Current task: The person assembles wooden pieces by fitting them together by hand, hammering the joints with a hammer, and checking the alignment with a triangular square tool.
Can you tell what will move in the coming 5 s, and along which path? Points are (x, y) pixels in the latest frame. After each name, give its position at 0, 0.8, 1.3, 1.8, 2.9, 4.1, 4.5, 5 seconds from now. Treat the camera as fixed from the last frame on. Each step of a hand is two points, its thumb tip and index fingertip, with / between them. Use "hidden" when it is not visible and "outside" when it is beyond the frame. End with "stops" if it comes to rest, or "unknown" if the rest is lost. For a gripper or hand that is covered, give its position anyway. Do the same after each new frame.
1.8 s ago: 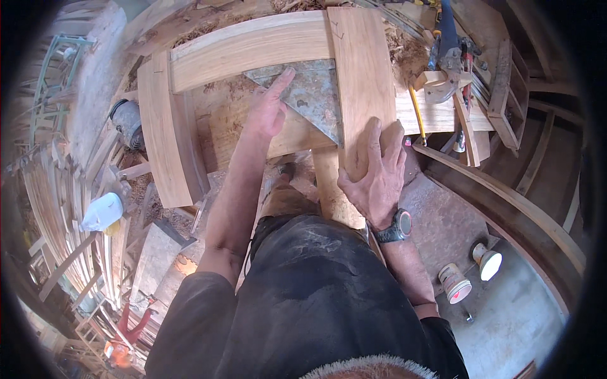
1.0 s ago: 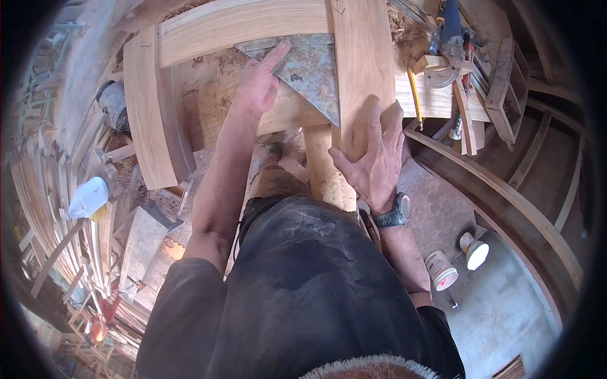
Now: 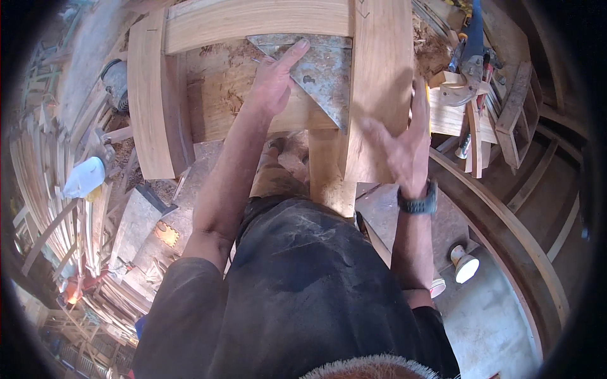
worn blue-grey metal triangular square: (317, 66) (317, 69) (317, 70) (319, 72) (318, 72) (316, 68) (311, 72) (247, 1)
left hand: (307, 41)/(308, 36) (299, 43)/(306, 40) (301, 47)/(309, 43) (299, 43)/(307, 39) (303, 46)/(307, 39) (300, 40)/(306, 36) (292, 49)/(294, 40) (212, 3)/outside
right hand: (359, 118)/(420, 79) (360, 93)/(412, 62) (362, 97)/(416, 69) (362, 93)/(409, 62) (362, 95)/(414, 65) (359, 93)/(413, 62) (340, 139)/(410, 90) (340, 149)/(391, 98)

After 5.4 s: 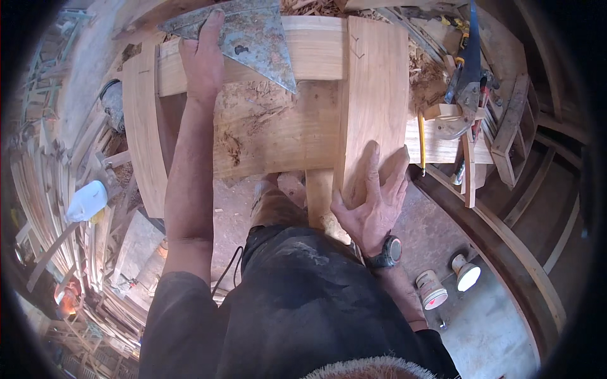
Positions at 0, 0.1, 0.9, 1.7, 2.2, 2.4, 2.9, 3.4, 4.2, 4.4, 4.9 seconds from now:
worn blue-grey metal triangular square: (247, 37) (247, 37) (283, 105) (308, 109) stops
left hand: (205, 35)/(210, 17) (219, 17)/(225, 13) (246, 77)/(259, 69) (289, 90)/(297, 86) (290, 85)/(298, 77) (289, 83)/(301, 79) (289, 86)/(305, 86) (291, 87)/(304, 82) (290, 84)/(296, 80) (287, 81)/(297, 78) (294, 82)/(300, 74)

